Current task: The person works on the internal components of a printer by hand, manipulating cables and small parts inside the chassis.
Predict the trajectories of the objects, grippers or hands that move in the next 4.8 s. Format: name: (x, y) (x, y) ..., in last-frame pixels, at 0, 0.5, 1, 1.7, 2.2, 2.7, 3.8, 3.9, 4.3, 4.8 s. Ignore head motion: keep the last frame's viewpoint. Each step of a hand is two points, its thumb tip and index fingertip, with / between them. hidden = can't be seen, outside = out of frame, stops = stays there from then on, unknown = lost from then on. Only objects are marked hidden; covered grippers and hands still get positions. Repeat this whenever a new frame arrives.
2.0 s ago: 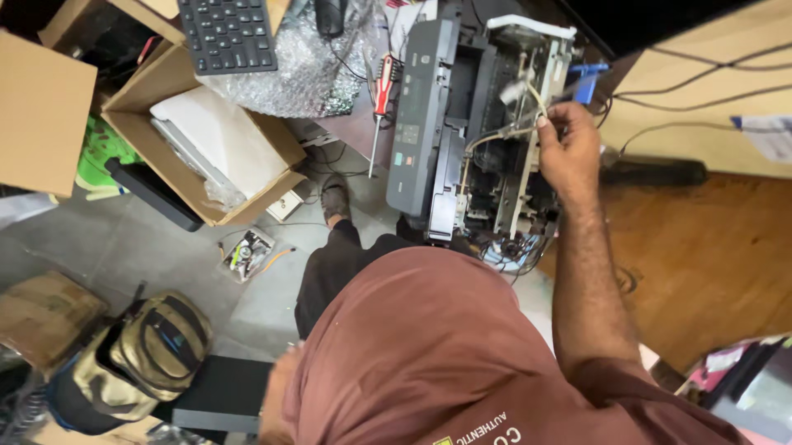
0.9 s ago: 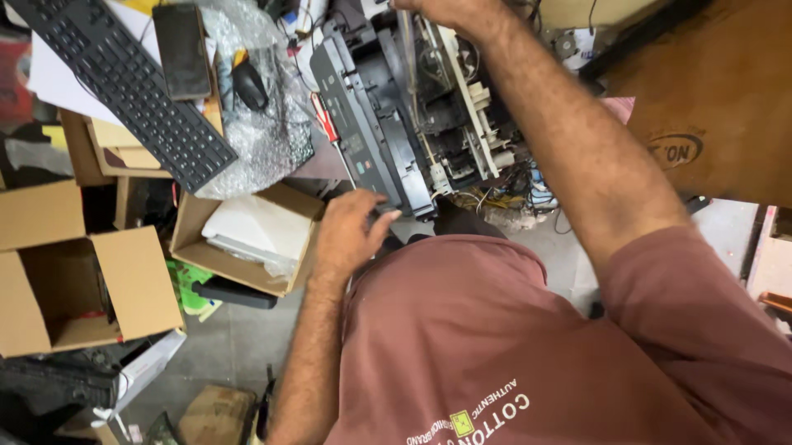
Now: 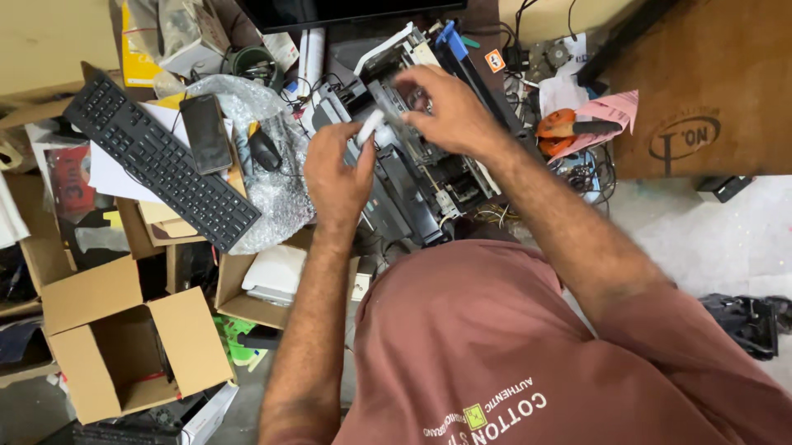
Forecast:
white flat ribbon cable: (375, 121) (421, 176) (450, 186) (414, 156) (407, 140) (389, 139) (435, 141) (437, 141) (441, 145) (396, 127)
left hand: (372, 142)/(362, 128) (436, 213)/(433, 193) (456, 197)/(444, 164) (416, 164)/(412, 155) (410, 149)/(406, 138) (391, 152)/(388, 137) (434, 150)/(433, 142) (435, 151)/(433, 143) (431, 157)/(437, 145) (420, 164)/(433, 140)
right hand: (404, 114)/(399, 89) (441, 190)/(439, 188) (468, 181)/(459, 171) (530, 214)/(533, 197) (547, 252)/(550, 235) (561, 295)/(559, 275) (543, 328)/(543, 313) (544, 325)/(540, 310) (543, 319)/(538, 308) (535, 306)/(539, 291)

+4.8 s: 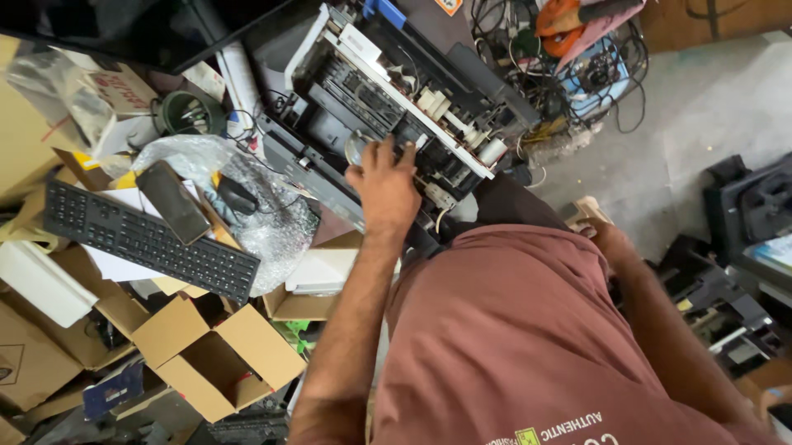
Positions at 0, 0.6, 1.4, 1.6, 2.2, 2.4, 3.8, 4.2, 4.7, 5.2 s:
white flat ribbon cable: (356, 146) (362, 168) (342, 144) (340, 146) (335, 154) (340, 158) (332, 165) (334, 163) (337, 159) (340, 160)
left hand: (396, 175)/(401, 143) (288, 271)/(283, 269) (374, 311)/(370, 310) (341, 277)/(338, 273) (344, 159)/(318, 144) (323, 161)/(297, 161) (333, 163)/(328, 151) (343, 157)/(332, 150) (341, 152)/(327, 141) (341, 153)/(334, 151)
right hand: (576, 244)/(578, 225) (441, 171)/(435, 159) (361, 146)/(353, 134) (360, 148)/(353, 137) (363, 157)/(352, 143) (368, 152)/(352, 143) (368, 171)/(353, 165) (374, 180)/(355, 174) (369, 169)/(358, 169) (371, 168)/(357, 167)

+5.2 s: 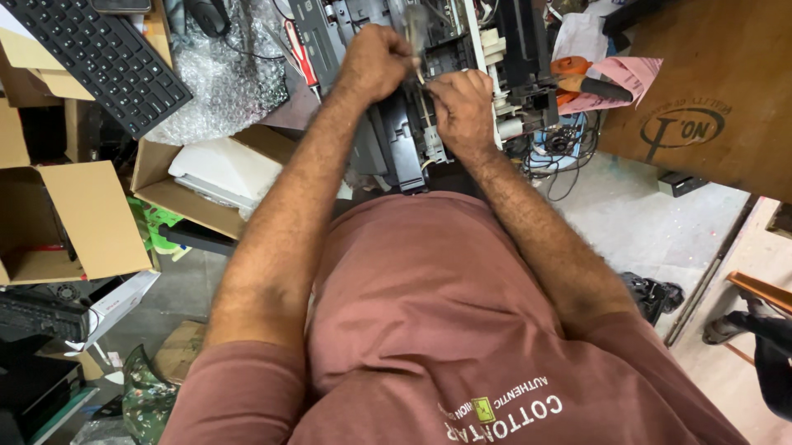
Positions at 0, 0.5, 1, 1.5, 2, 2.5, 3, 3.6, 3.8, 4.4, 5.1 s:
white flat ribbon cable: (417, 64) (413, 66) (411, 66) (416, 69) (416, 74) (416, 79) (415, 78) (416, 72) (418, 69) (424, 64) (439, 67)
left hand: (413, 63)/(404, 55) (406, 56)/(396, 54) (405, 59)/(397, 54) (407, 59)/(397, 55) (407, 66)/(395, 60) (407, 69)/(396, 62) (407, 64)/(398, 59) (412, 59)/(405, 54) (416, 59)/(405, 57) (411, 54)/(405, 49) (448, 55)/(414, 23)
right hand: (437, 97)/(428, 84) (434, 92)/(433, 81) (439, 95)/(429, 82) (443, 85)/(442, 74) (439, 91)/(436, 79) (444, 100)/(431, 87) (437, 118)/(423, 92) (436, 121)/(419, 83) (437, 121)/(424, 80) (453, 125)/(432, 85) (451, 126)/(436, 89)

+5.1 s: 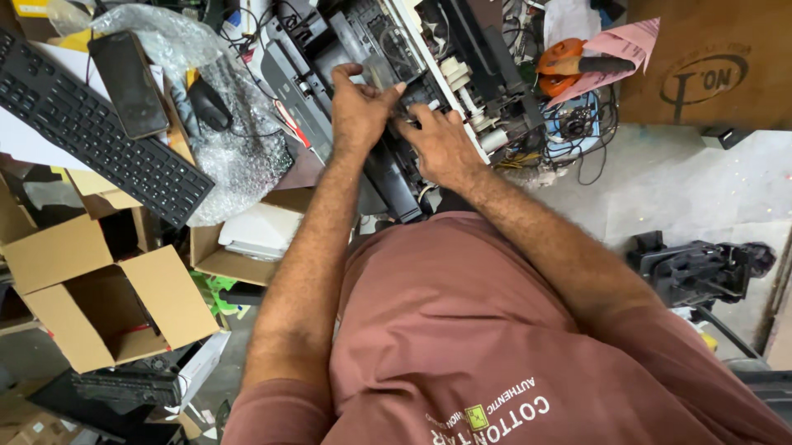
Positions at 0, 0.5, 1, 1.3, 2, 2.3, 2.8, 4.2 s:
white flat ribbon cable: (394, 101) (393, 98) (389, 97) (390, 111) (386, 115) (388, 117) (385, 108) (393, 123)
left hand: (398, 89)/(360, 72) (394, 80)/(380, 63) (384, 85)/(373, 79) (381, 78)/(366, 75) (355, 46)/(318, 27) (344, 42)/(334, 47) (363, 72)/(356, 66) (378, 101)/(373, 82)
right hand: (421, 148)/(396, 121) (423, 150)/(397, 122) (428, 156)/(402, 118) (434, 148)/(409, 121) (475, 145)/(472, 133) (446, 154)/(436, 129) (430, 153)/(410, 114) (412, 82)/(409, 82)

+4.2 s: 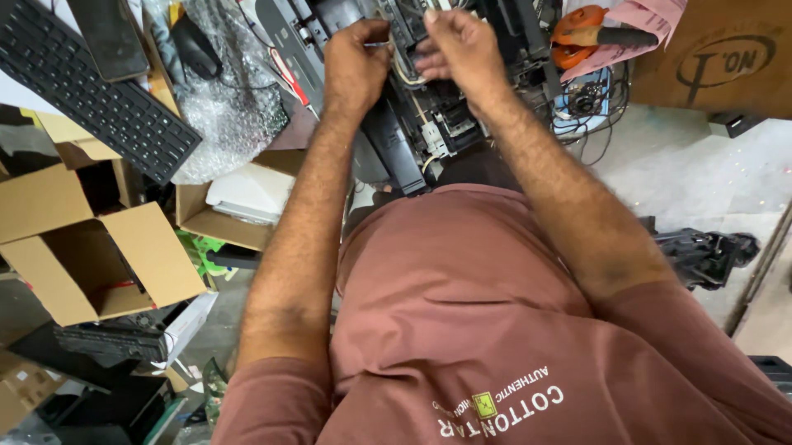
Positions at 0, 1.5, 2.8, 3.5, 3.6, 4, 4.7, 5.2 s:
white flat ribbon cable: (403, 72) (367, 20) (395, 40) (403, 49) (405, 52) (402, 52) (405, 59) (406, 60)
left hand: (388, 45)/(385, 22) (399, 63)/(384, 39) (391, 55)/(385, 37) (391, 57)/(388, 38) (390, 58)/(387, 39) (391, 57)/(375, 39) (400, 53)/(385, 56) (396, 53)/(381, 58)
right hand: (429, 24)/(425, 25) outside (386, 25)/outside (395, 27)/(398, 19) (395, 31)/(400, 24) (397, 32)/(404, 26) (399, 36)/(415, 33) (407, 47)/(418, 40)

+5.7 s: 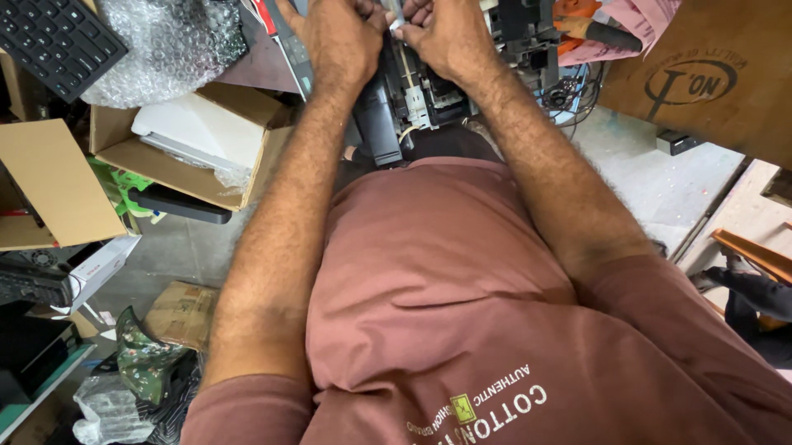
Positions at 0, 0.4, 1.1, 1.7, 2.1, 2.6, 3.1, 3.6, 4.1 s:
white flat ribbon cable: (396, 21) (397, 22) (401, 31) (401, 26) (406, 23) (412, 26) (420, 27) (432, 16) (420, 33)
left hand: (389, 14)/(371, 18) (390, 13)/(371, 11) (396, 18)/(374, 18) (392, 18)/(382, 17) (401, 15)/outside (405, 19)/outside (408, 18)/outside (423, 27)/(425, 1) (421, 38)/outside
right hand: (397, 31)/(409, 16) (399, 34)/(408, 16) (417, 49)/(413, 26) (424, 54)/(409, 34) (428, 58)/(409, 36) (426, 57)/(415, 38) (433, 77)/(425, 50) (439, 79)/(429, 45) (435, 81)/(424, 63)

